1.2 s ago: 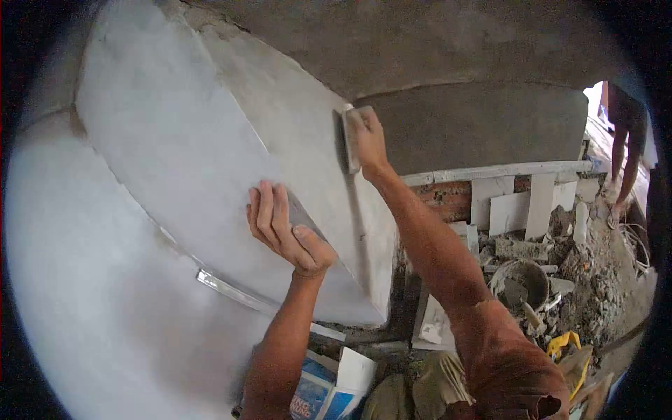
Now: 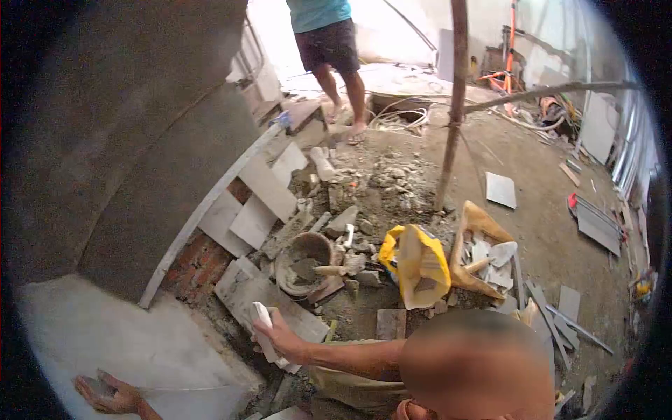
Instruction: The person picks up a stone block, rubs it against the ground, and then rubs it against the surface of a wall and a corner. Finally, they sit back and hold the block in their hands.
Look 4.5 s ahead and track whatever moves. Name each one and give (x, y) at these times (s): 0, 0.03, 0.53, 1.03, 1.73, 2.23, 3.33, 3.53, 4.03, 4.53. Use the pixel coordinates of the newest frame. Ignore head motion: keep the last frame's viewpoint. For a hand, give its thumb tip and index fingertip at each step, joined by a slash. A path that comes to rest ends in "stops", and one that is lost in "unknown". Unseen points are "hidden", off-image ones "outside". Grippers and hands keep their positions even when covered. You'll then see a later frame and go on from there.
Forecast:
white stone block: (267, 332) (274, 333) (293, 374) (364, 383) outside outside outside outside outside (508, 408)
left hand: (91, 369)/(78, 374) (91, 368)/(78, 373) (99, 368)/(81, 380) (160, 380)/(137, 382) outside outside outside outside outside (505, 396)/(499, 403)
right hand: (253, 320)/(257, 313) (259, 321)/(263, 313) (299, 384)/(296, 360) (370, 372)/(366, 363) (494, 412)/(483, 410) outside outside outside outside (521, 407)/(513, 403)

